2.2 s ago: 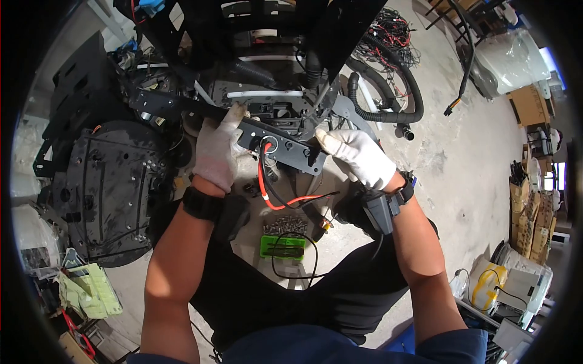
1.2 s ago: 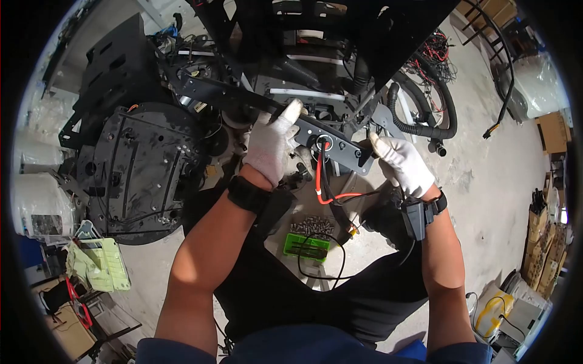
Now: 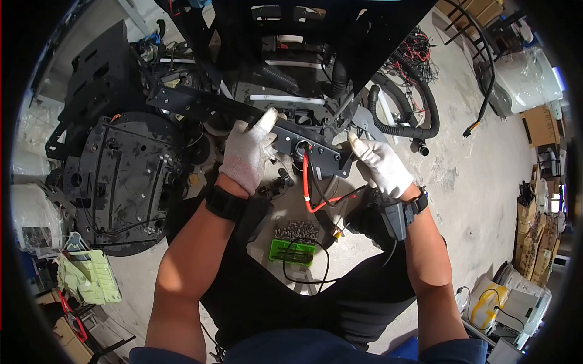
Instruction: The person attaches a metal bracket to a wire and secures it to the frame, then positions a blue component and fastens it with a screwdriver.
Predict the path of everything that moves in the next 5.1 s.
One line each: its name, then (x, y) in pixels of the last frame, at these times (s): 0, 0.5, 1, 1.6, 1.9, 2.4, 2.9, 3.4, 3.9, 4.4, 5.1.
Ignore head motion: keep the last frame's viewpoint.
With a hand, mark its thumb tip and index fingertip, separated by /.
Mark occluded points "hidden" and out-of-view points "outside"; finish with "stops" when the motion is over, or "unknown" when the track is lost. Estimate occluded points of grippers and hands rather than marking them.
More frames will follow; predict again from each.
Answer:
long black metal bracket with red and black wires: (250, 114) (251, 114) (253, 114) (251, 114) (243, 113) (244, 110) (255, 111) (273, 129) (286, 143) (275, 150) (232, 170)
left hand: (270, 115)/(276, 111) (270, 122)/(276, 109) (271, 112)/(277, 110) (279, 130)/(275, 113) (274, 114)/(278, 111) (276, 114)/(277, 110) (292, 122)/(292, 117) (288, 141)/(302, 140) (313, 162)/(321, 168) (307, 176)/(324, 172) (287, 207)/(297, 191)
right hand: (354, 138)/(355, 164) (354, 139)/(348, 159) (357, 138)/(352, 162) (354, 139)/(347, 153) (358, 138)/(355, 159) (362, 135)/(365, 161) (354, 159)/(353, 172) (341, 195)/(338, 194) (343, 195)/(336, 193) (339, 221)/(331, 214) (336, 223)/(329, 214)

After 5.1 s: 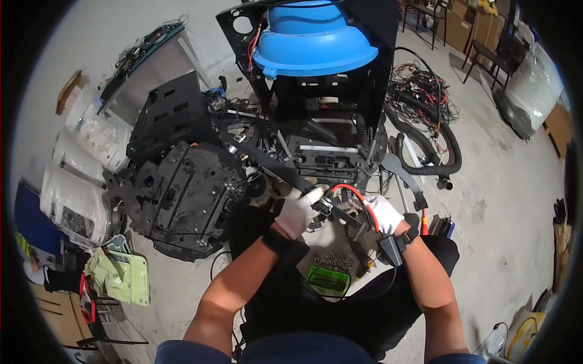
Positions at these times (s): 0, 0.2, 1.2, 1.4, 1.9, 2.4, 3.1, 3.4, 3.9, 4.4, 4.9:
long black metal bracket with red and black wires: (284, 173) (270, 179) (278, 172) (281, 173) (283, 181) (275, 174) (271, 176) (270, 176) (265, 181) (261, 193) (262, 192)
left hand: (317, 200)/(324, 190) (308, 195)/(314, 188) (317, 198)/(315, 191) (314, 195)/(306, 194) (315, 194)/(312, 192) (317, 191)/(303, 197) (315, 192)/(305, 193) (309, 188)/(304, 185) (303, 182)/(307, 177) (303, 188)/(300, 178) (303, 188)/(302, 178)
right hand: (352, 215)/(348, 213) (355, 190)/(352, 197) (320, 221)/(321, 209) (323, 219)/(321, 204) (321, 215)/(327, 202) (333, 207)/(328, 205) (340, 210)/(343, 209) (340, 222)/(337, 215) (341, 216)/(336, 214) (343, 210)/(338, 210) (347, 203)/(354, 198)

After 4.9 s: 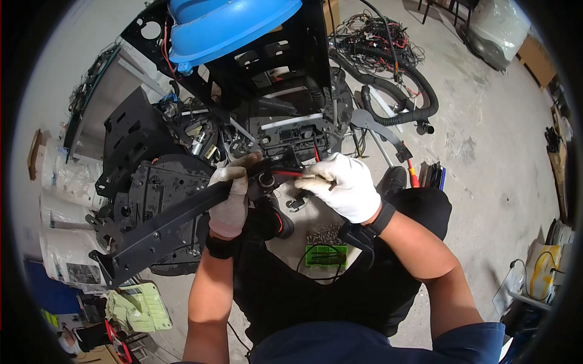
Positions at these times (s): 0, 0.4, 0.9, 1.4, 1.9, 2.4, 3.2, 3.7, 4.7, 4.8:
long black metal bracket with red and black wires: (202, 201) (217, 204) (217, 178) (240, 158) (238, 161) (228, 167) (222, 171) (218, 175) stops
left hand: (244, 183)/(243, 171) (279, 179)/(284, 175) (272, 169)/(278, 156) (279, 165)/(280, 165) (271, 167)/(275, 169) (260, 164)/(268, 159) (239, 167)/(253, 158) (239, 173)/(249, 162) (249, 178)/(250, 170) (252, 180)/(251, 174)
right hand: (302, 186)/(310, 177) (297, 189)/(299, 181) (294, 184)/(296, 182) (293, 190)/(294, 190) (293, 187)/(301, 192) (300, 183)/(299, 187) (315, 185)/(307, 174) (320, 189)/(302, 190) (304, 169)/(304, 177) (304, 171)/(302, 175)

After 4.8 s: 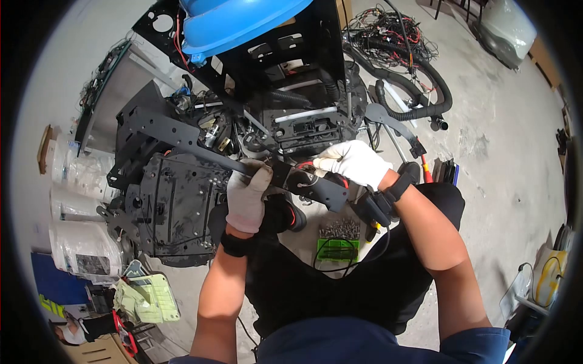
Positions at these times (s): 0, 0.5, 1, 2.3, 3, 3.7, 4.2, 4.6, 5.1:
long black metal bracket with red and black wires: (228, 163) (239, 177) (228, 170) (233, 171) (256, 154) (254, 149) (217, 132) (173, 126) (191, 128)
left hand: (266, 170)/(265, 164) (292, 183)/(279, 180) (258, 164)/(251, 165) (268, 173)/(262, 171) (278, 171)/(280, 168) (276, 178)/(278, 168) (227, 150)/(240, 146) (192, 136)/(193, 126) (204, 148)/(200, 140)
right hand: (318, 163)/(317, 166) (319, 166)/(318, 159) (354, 113)/(348, 127) (314, 192)/(318, 179) (314, 187)/(318, 187) (285, 162)/(290, 169) (239, 156)/(254, 152) (191, 151)/(203, 142) (203, 129)/(209, 126)

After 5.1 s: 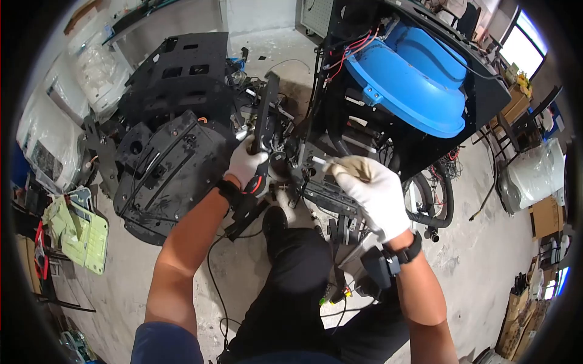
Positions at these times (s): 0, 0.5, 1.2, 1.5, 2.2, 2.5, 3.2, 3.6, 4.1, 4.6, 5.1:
long black metal bracket with red and black wires: (262, 123) (255, 102) (274, 138) stops
thin red hex screwdriver: hidden hidden hidden hidden (408, 220) (418, 218) (420, 209) (416, 208) (415, 209) (407, 213) (407, 218)
left hand: (263, 154)/(263, 142) (260, 135)/(253, 124) (248, 174)/(244, 164) (256, 155)/(254, 145) (409, 203)/(406, 194) (412, 216)/(410, 210) (408, 200)/(408, 195) (414, 197)/(412, 190) (435, 188)/(430, 171) (465, 162)/(466, 146) (385, 98)/(364, 66)
right hand: (340, 173)/(337, 168) (367, 177)/(363, 181) (401, 198)/(397, 202) (419, 190)/(408, 195) (429, 210)/(419, 204) (431, 210)/(423, 204) (432, 218)/(434, 209) (422, 221)/(417, 224) (417, 222)/(413, 225) (412, 222)/(408, 225) (408, 224)/(407, 229)

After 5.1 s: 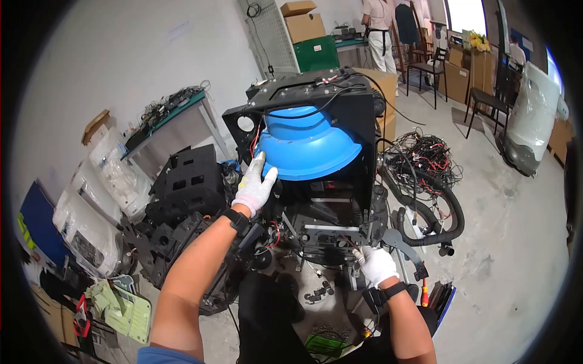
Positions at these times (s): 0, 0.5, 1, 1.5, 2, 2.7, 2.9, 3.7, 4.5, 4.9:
thin red hex screwdriver: (355, 248) (359, 254) (343, 247) (353, 247) (351, 239) (348, 239) (348, 239) (345, 241) (349, 260) (320, 215)
left hand: (275, 171)/(262, 155) (263, 172)/(264, 165) (268, 164)/(279, 163) (268, 164)/(278, 165) (264, 162)/(271, 161) (264, 166)/(265, 170) (252, 169)/(253, 158) (264, 178)/(260, 165) (261, 186)/(266, 179) (253, 188)/(270, 176)
right hand: (356, 252)/(362, 256) (361, 260)/(364, 258) (346, 256)/(352, 256) (355, 254)/(362, 255) (357, 250)/(359, 249) (357, 252)/(359, 252) (356, 251)/(359, 251) (351, 251)/(355, 252) (358, 258)/(356, 257) (325, 223)/(329, 223)

